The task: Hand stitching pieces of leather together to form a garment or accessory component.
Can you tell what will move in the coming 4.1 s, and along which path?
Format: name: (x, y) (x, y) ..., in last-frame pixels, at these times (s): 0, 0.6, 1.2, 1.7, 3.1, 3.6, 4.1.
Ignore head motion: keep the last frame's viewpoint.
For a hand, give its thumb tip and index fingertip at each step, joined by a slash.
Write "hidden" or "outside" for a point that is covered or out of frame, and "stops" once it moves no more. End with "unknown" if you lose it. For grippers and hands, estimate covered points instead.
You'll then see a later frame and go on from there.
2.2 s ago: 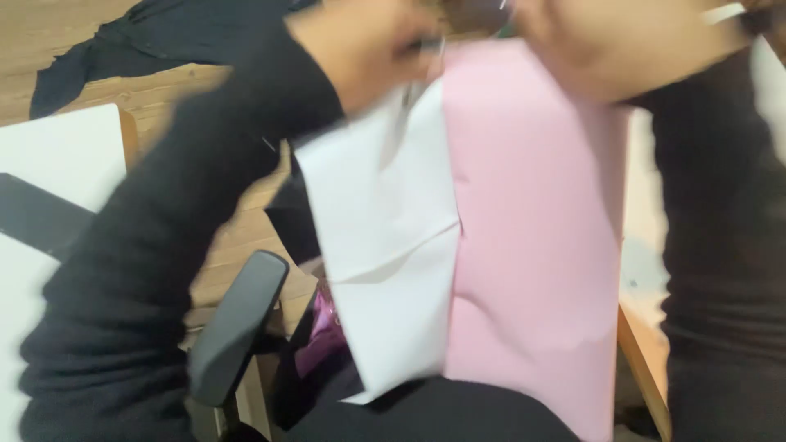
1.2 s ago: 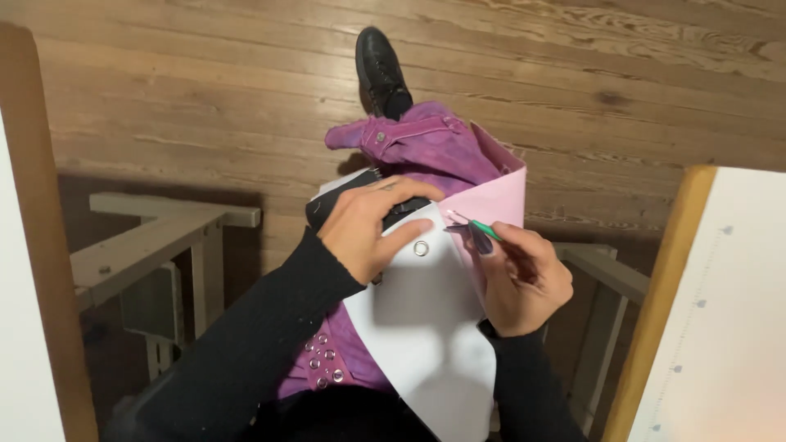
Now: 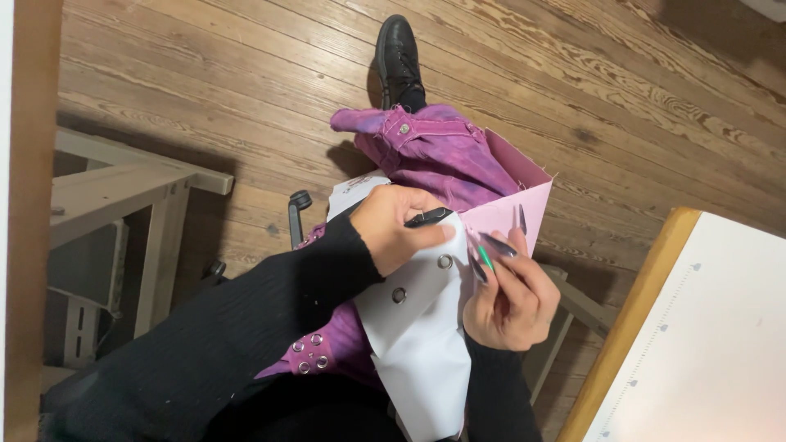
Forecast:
pink, white and black leather piece: (436, 280) (437, 280) (436, 283) (448, 285) (456, 282) (452, 283) (450, 285)
green seam ripper: (483, 254) (477, 253) (468, 239) (533, 170) (533, 258) (502, 246) (494, 247)
left hand: (450, 236)/(446, 229) (446, 239)/(446, 233) (441, 235)/(442, 223) (479, 227)/(498, 206) (484, 248)/(481, 223) (476, 243)/(472, 222) (471, 242)/(470, 222)
right hand: (483, 262)/(492, 256) (476, 256)/(486, 254) (486, 235)/(483, 241) (546, 179)/(551, 171) (546, 257)/(549, 256) (515, 253)/(515, 258) (508, 253)/(511, 258)

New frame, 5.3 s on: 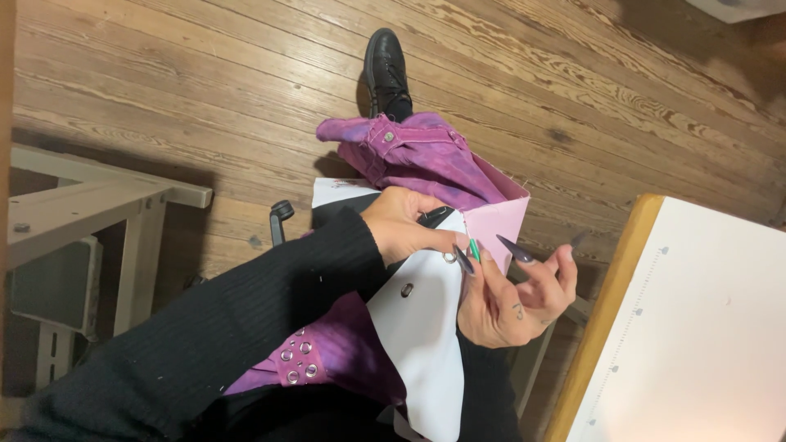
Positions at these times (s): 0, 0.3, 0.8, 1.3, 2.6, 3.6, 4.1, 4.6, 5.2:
pink, white and black leather piece: (432, 282) (432, 283) (434, 284) (434, 284) (436, 282) (448, 275) (445, 274) (432, 269) (431, 271)
green seam ripper: (474, 248) (484, 250) (483, 250) (487, 249) (533, 241) (525, 140) (532, 142) (494, 209) (472, 219)
left hand: (457, 243)/(457, 224) (462, 246)/(461, 228) (463, 249)/(462, 229) (464, 249)/(463, 225) (461, 252)/(458, 225) (461, 209)/(469, 200) (460, 204)/(464, 200) (439, 206)/(439, 204) (433, 209)/(433, 203)
right hand: (474, 250)/(484, 251) (487, 249)/(498, 252) (491, 252)/(500, 256) (491, 251)/(499, 255) (546, 242)/(529, 250) (545, 151)/(527, 153) (548, 157)/(534, 153) (515, 216)/(514, 216) (477, 220)/(485, 215)

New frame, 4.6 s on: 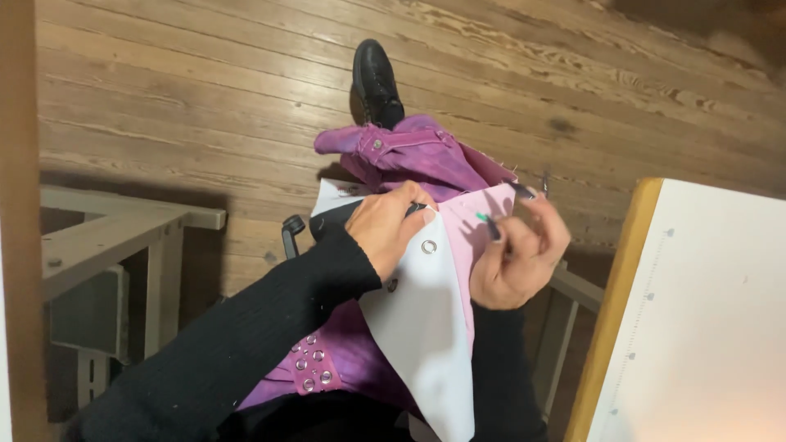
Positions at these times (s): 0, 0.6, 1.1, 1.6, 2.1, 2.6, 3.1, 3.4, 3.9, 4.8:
green seam ripper: (483, 219) (463, 229) (462, 230) (446, 228) (445, 168) (446, 168) (485, 129) (498, 218) (482, 228) (465, 228)
left hand: (431, 217)/(433, 214) (426, 220)/(426, 213) (427, 219)/(427, 212) (424, 220)/(416, 214) (442, 226)/(438, 212) (444, 228)/(437, 215) (458, 222)/(444, 194) (447, 224)/(441, 197) (432, 215)/(449, 203) (426, 216)/(429, 209)
right hand: (503, 225)/(504, 223) (467, 230)/(476, 224) (469, 231)/(474, 228) (448, 233)/(457, 232) (475, 171)/(470, 170) (470, 165)/(467, 165) (509, 137)/(503, 141) (519, 231)/(519, 222) (503, 233)/(507, 234) (470, 228)/(481, 226)

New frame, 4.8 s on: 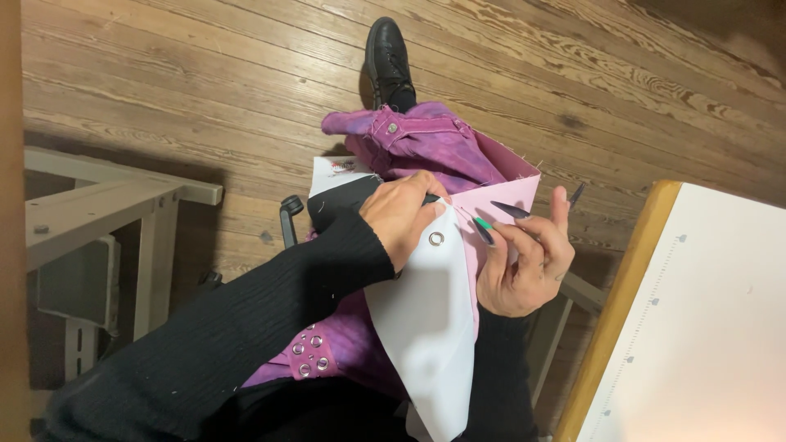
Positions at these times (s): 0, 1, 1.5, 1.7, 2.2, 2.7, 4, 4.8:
pink, white and black leather piece: (436, 270) (435, 268) (440, 274) (442, 280) (447, 271) (438, 277) (446, 279) (447, 283)
green seam ripper: (481, 223) (467, 222) (505, 218) (490, 166) (529, 134) (536, 166) (496, 252) (479, 259)
left hand: (439, 209)/(443, 202) (433, 208)/(431, 204) (448, 218)/(451, 207) (466, 222)/(466, 212) (470, 206)/(469, 196) (477, 228)/(483, 214) (452, 241)/(479, 213) (460, 248)/(487, 210)
right hand: (487, 224)/(497, 223) (470, 221)/(482, 225) (517, 226)/(514, 224) (515, 180)/(514, 171) (535, 146)/(537, 150) (548, 192)/(547, 188) (504, 261)/(511, 255) (481, 260)/(493, 268)

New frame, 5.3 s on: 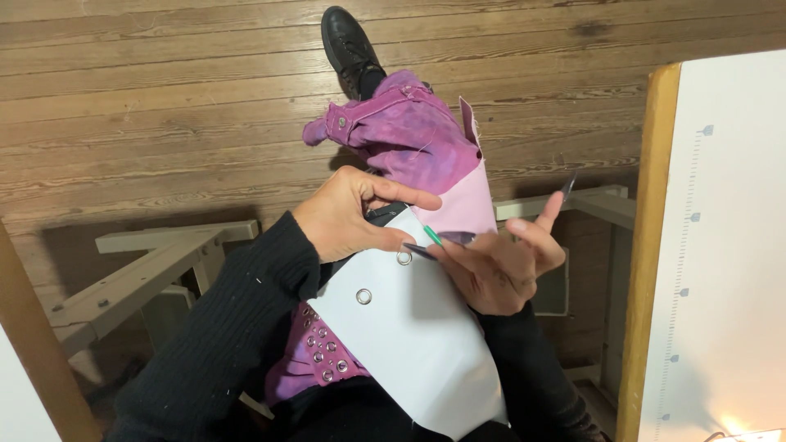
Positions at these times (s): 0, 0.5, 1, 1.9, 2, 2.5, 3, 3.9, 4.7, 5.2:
green seam ripper: (432, 235) (451, 242) (444, 243) (486, 250) (501, 256) (484, 222) (439, 257) (436, 251) (439, 258) (434, 257)
left hand: (418, 242)/(436, 192) (418, 244)/(440, 190) (412, 247)/(433, 194) (421, 251)/(439, 205) (415, 244)/(433, 216) (408, 235)/(433, 205) (406, 243)/(434, 201) (404, 250)/(432, 209) (402, 257)/(435, 207) (397, 258)/(434, 209)
right hand: (430, 237)/(446, 238) (456, 242)/(465, 241) (449, 245)/(462, 250) (495, 263)/(501, 242) (513, 269)/(512, 247) (497, 232)/(512, 227) (455, 261)/(452, 267) (446, 252)/(454, 254) (441, 250)/(455, 256) (445, 254)/(451, 261)

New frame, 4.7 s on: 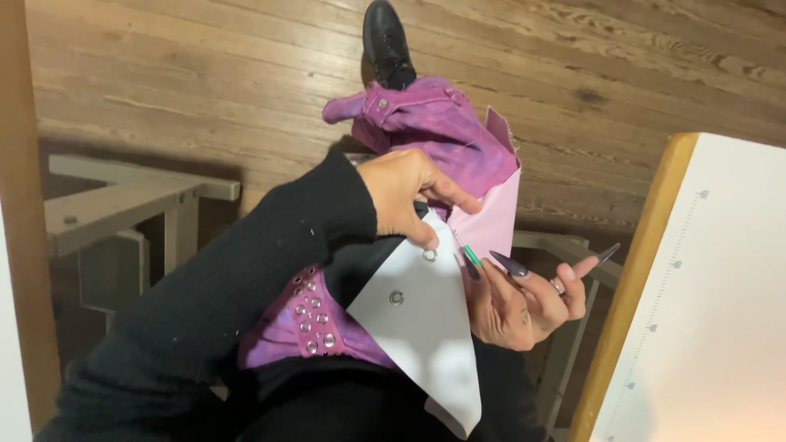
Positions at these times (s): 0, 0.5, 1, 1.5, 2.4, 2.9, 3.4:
pink, white and black leather piece: (432, 277) (432, 275) (434, 277) (436, 277) (443, 257) (440, 256) (444, 267)
green seam ripper: (470, 255) (467, 254) (470, 256) (464, 244) (512, 249) (509, 282) (555, 226)
left hand: (429, 248)/(470, 209) (425, 247)/(469, 210) (427, 246)/(471, 210) (429, 247)/(477, 206) (445, 228)/(488, 196) (438, 223)/(432, 168) (442, 245)/(416, 206)
right hand: (474, 248)/(486, 258) (479, 253)/(482, 261) (479, 254)/(484, 264) (469, 243)/(481, 251) (524, 254)/(531, 251) (518, 284)/(527, 278) (560, 242)/(545, 207)

